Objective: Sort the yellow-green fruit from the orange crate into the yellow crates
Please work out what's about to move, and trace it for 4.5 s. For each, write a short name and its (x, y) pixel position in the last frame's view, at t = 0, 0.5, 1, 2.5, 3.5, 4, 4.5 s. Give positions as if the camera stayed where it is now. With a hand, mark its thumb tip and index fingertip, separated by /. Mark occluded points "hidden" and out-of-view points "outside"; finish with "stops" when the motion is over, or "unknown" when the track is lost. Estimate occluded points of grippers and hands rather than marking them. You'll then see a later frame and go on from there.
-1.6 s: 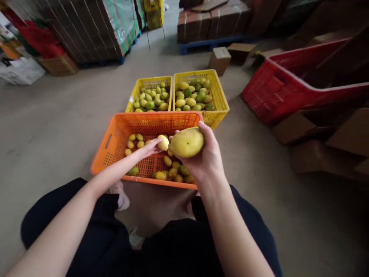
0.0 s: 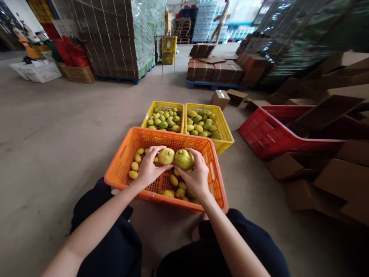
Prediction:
large yellow-green oval fruit: (184, 159) (184, 159) (184, 159) (161, 152) (159, 159) (153, 158) (153, 156)
small yellow fruit: (166, 156) (165, 156) (165, 156) (161, 171) (183, 159) (181, 165) (182, 167)
left hand: (173, 165)/(166, 149) (173, 165)/(166, 149) (172, 165)/(166, 149) (156, 147)/(167, 155) (162, 150)/(159, 151) (149, 147)/(156, 147) (147, 149)/(152, 148)
right hand: (176, 162)/(184, 150) (176, 163)/(184, 151) (175, 162)/(183, 151) (155, 181)/(162, 160) (182, 156)/(186, 153) (181, 154)/(180, 157) (184, 154)/(178, 157)

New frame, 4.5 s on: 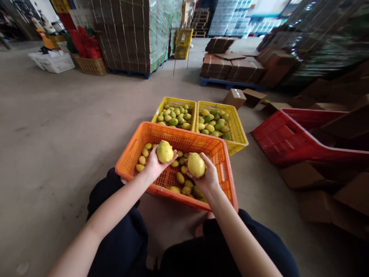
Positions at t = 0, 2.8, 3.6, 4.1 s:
large yellow-green oval fruit: (165, 152) (156, 148) (207, 124) (227, 130)
left hand: (159, 144)/(165, 143) (142, 136)/(149, 134) (205, 115)/(202, 118) (154, 154)/(156, 155)
right hand: (199, 152)/(192, 155) (182, 154)/(181, 155) (178, 198)/(179, 188) (181, 195)/(180, 187)

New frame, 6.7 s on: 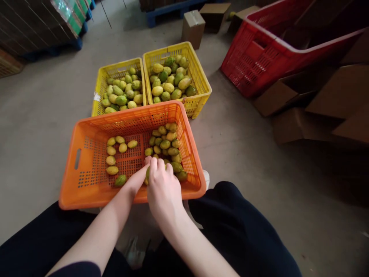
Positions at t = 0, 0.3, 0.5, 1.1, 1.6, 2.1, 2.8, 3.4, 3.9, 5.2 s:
large round green-yellow fruit: (150, 174) (141, 154) (124, 156) (118, 179) (96, 213) (109, 181) (124, 160) (103, 175) (107, 158) (63, 200)
small bumpy yellow fruit: hidden (133, 147) (89, 150) (82, 178) (69, 197) (87, 174) (93, 163) (104, 161) (85, 188) (87, 203)
right hand: (157, 175)/(151, 166) (131, 167)/(138, 141) (113, 167)/(135, 136) (116, 158)/(108, 161) (96, 194)/(87, 197) (106, 159)/(98, 164) (125, 147)/(115, 153) (94, 176)/(111, 150) (78, 208)/(90, 177) (73, 213)/(80, 192)

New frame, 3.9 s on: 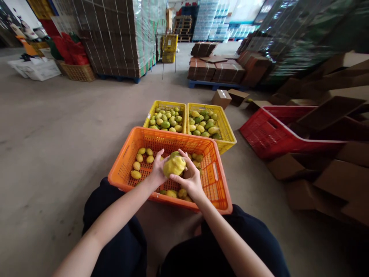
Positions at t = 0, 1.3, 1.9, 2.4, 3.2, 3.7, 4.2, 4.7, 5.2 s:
large round green-yellow fruit: (175, 156) (168, 165) (168, 166) (169, 165) (165, 161) (162, 158) (160, 156) (160, 155) (164, 149)
small bumpy yellow fruit: (175, 165) (187, 171) (187, 172) (188, 170) (179, 167) (177, 169) (181, 168) (180, 166) (187, 157)
left hand: (165, 150)/(177, 152) (169, 154)/(176, 159) (170, 155)/(175, 159) (168, 151)/(173, 153) (159, 153)/(164, 154) (156, 150)/(162, 150) (155, 150)/(164, 149) (154, 147)/(166, 150) (174, 159)/(162, 141)
right hand: (171, 175)/(176, 161) (173, 175)/(182, 164) (173, 176)/(181, 165) (177, 169)/(182, 164) (182, 160)/(179, 162) (179, 161)/(175, 161) (182, 159)/(178, 160) (182, 159)/(180, 159) (179, 161)/(189, 151)

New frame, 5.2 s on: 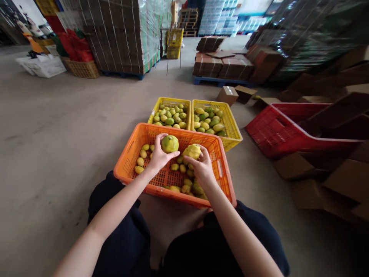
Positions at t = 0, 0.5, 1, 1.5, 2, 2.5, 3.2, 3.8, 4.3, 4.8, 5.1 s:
large round green-yellow fruit: (170, 144) (172, 144) (163, 145) (164, 148) (163, 153) (167, 160) (162, 152) (164, 152) (162, 165) (206, 117) (214, 125)
small bumpy yellow fruit: (192, 152) (191, 152) (192, 159) (195, 160) (196, 162) (193, 167) (175, 128) hidden hidden hidden hidden
left hand: (180, 153)/(167, 136) (178, 154)/(170, 136) (158, 133)/(169, 136) (161, 137)/(172, 137) (161, 137)/(167, 141) (165, 143)/(168, 149) (150, 139)/(155, 139) (154, 141)/(160, 141) (164, 158)/(166, 160) (211, 111)/(208, 114) (174, 136)/(176, 138)
right hand: (185, 156)/(194, 146) (183, 160)/(196, 146) (193, 148)/(190, 151) (197, 148)/(190, 149) (200, 147)/(191, 150) (192, 151)/(186, 156) (178, 127)/(176, 128) (179, 160)/(177, 161) (180, 186)/(180, 181) (192, 186)/(192, 180) (190, 188)/(189, 181)

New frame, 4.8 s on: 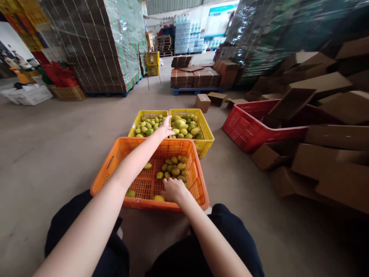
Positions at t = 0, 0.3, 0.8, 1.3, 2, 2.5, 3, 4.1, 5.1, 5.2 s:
large round green-yellow fruit: (180, 124) (189, 130) stops
large elongated bumpy yellow-green fruit: hidden hidden hidden hidden (170, 168) (189, 164) (196, 166) (182, 162) (154, 161) (156, 161)
small bumpy green fruit: hidden hidden hidden hidden hidden hidden (169, 161) (155, 152) (105, 158) (106, 157)
left hand: (171, 119)/(171, 121) (147, 145)/(149, 147) (133, 173)/(130, 173) (135, 182)/(135, 182) (161, 164)/(168, 172) unknown
right hand: (162, 190)/(164, 184) (160, 191)/(162, 185) (161, 200)/(160, 193) (169, 190)/(169, 182) (165, 166)/(169, 163) (184, 162)/(188, 161) (193, 163)/(193, 161) (177, 156)/(179, 157) (149, 162)/(155, 155) (152, 159)/(155, 153)

